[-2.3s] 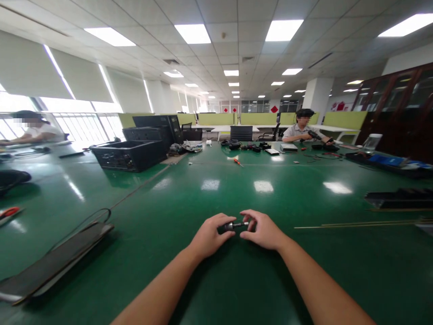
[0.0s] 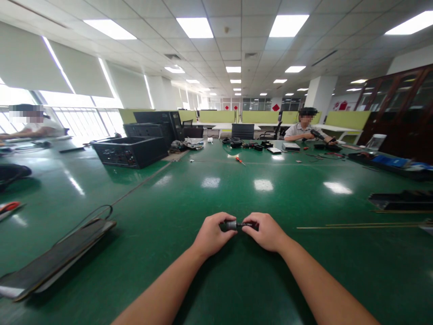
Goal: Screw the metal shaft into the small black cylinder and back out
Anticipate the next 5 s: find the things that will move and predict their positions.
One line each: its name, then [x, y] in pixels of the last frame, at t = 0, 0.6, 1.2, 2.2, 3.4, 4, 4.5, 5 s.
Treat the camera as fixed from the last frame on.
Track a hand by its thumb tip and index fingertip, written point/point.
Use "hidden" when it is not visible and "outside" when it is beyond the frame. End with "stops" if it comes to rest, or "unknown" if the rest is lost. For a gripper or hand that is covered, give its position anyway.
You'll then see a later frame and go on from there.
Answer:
metal shaft with round grey base: [231, 225] [231, 224] [231, 223] [229, 222] [229, 222] [228, 222] [218, 210] [140, 233]
small black cylinder: [252, 225] [253, 224] [254, 223] [255, 222] [255, 222] [256, 221] [263, 219] [262, 220]
left hand: [234, 232]/[236, 222] [233, 231]/[236, 221] [233, 231]/[235, 221] [232, 229]/[234, 219] [231, 228]/[233, 218] [230, 228]/[232, 218] [224, 214]/[221, 203] [146, 236]/[144, 229]
right hand: [244, 228]/[242, 227] [245, 228]/[242, 226] [246, 227]/[244, 226] [248, 225]/[246, 224] [248, 225]/[247, 224] [249, 224]/[248, 224] [255, 218]/[254, 220] [255, 218]/[254, 220]

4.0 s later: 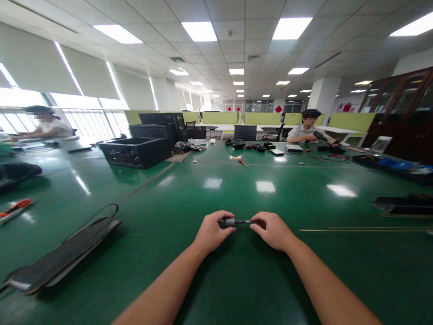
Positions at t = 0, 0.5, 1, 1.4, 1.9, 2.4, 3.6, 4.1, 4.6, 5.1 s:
metal shaft with round grey base: [231, 222] [221, 210] [145, 231] [139, 236] [139, 236] [139, 236] [149, 225] [241, 218] [239, 221] [239, 222]
left hand: [233, 229]/[235, 218] [228, 214]/[225, 204] [152, 234]/[149, 228] [164, 228]/[160, 211] [260, 225]/[270, 218] [152, 205]/[147, 200] [158, 227]/[153, 216] [245, 226]/[247, 213] [242, 227]/[245, 218] [244, 228]/[245, 218]
right hand: [252, 225]/[251, 225] [258, 219]/[257, 221] [258, 219]/[257, 221] [257, 222]/[256, 221] [261, 220]/[263, 227] [259, 221]/[258, 223] [259, 222]/[257, 222] [260, 230]/[254, 213] [251, 228]/[246, 218] [248, 225]/[247, 224]

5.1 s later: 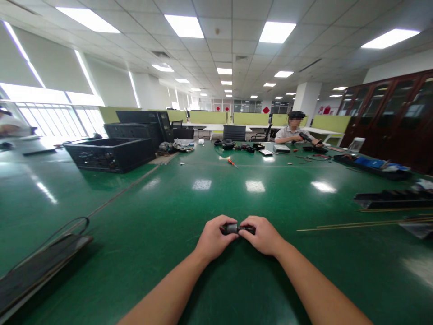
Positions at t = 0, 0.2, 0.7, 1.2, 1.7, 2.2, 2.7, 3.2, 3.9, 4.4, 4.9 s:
right hand: [241, 232]/[239, 230] [241, 231]/[240, 230] [242, 231]/[241, 230] [242, 231]/[241, 230] [243, 230]/[242, 229] [243, 230]/[242, 229] [244, 230]/[243, 229] [245, 229]/[244, 228] [247, 229]/[246, 228] stops

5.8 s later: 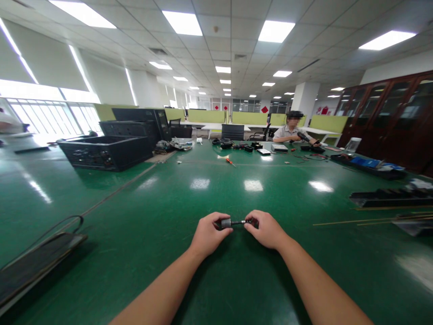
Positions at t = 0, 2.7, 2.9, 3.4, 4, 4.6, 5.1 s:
metal shaft with round grey base: [227, 223] [108, 267] [108, 267] [108, 267] [120, 253] [226, 235] [226, 236]
small black cylinder: [252, 222] hidden hidden hidden hidden [252, 234] [247, 236]
left hand: [231, 229]/[231, 219] [188, 217]/[189, 202] unknown
right hand: [247, 226]/[245, 224] [279, 206]/[273, 210] [278, 206]/[272, 209] [274, 208]/[270, 212] [267, 212]/[265, 214] [242, 242]/[239, 220] [239, 243]/[234, 234]

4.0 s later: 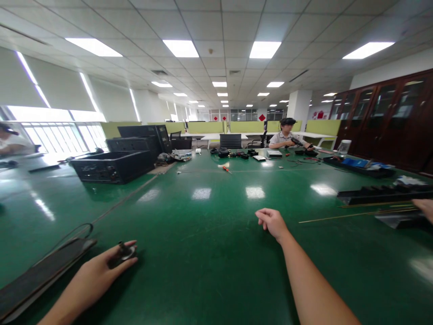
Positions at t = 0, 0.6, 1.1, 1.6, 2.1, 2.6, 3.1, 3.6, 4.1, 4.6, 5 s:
metal shaft with round grey base: [127, 252] [217, 234] [217, 236] [218, 235] [217, 234] [217, 234] [216, 233] [215, 233] stops
left hand: [141, 254]/[140, 243] [220, 243]/[225, 230] [221, 243]/[224, 234] [222, 242]/[224, 232] [221, 242]/[224, 232] [221, 242]/[223, 231] [220, 241]/[223, 231] [219, 241]/[222, 231] stops
right hand: [257, 214]/[256, 216] [232, 241]/[230, 221] [230, 242]/[226, 234] [230, 238]/[227, 236] [231, 238]/[229, 236] [232, 238]/[229, 236] [232, 237]/[230, 235] [234, 236]/[231, 235] [234, 236]/[232, 234] stops

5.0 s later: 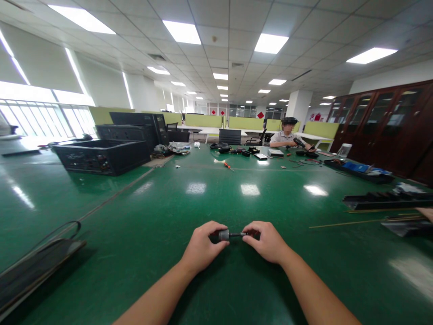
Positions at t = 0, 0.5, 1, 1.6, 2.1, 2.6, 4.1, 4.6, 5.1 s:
metal shaft with round grey base: [224, 235] [223, 234] [221, 231] [156, 232] [99, 286] [99, 286] [99, 286] [99, 286] hidden
small black cylinder: [253, 235] [253, 234] [254, 232] [261, 221] [259, 226] [256, 232] hidden hidden hidden
left hand: [226, 242]/[229, 231] [225, 240]/[228, 230] [224, 238]/[224, 227] [168, 237]/[163, 227] [123, 261]/[105, 236] [261, 240]/[262, 230] unknown
right hand: [245, 237]/[242, 235] [246, 236]/[243, 235] [247, 234]/[245, 233] [261, 213]/[260, 226] [252, 221]/[253, 228] [258, 236]/[254, 239] [253, 232]/[247, 231] stops

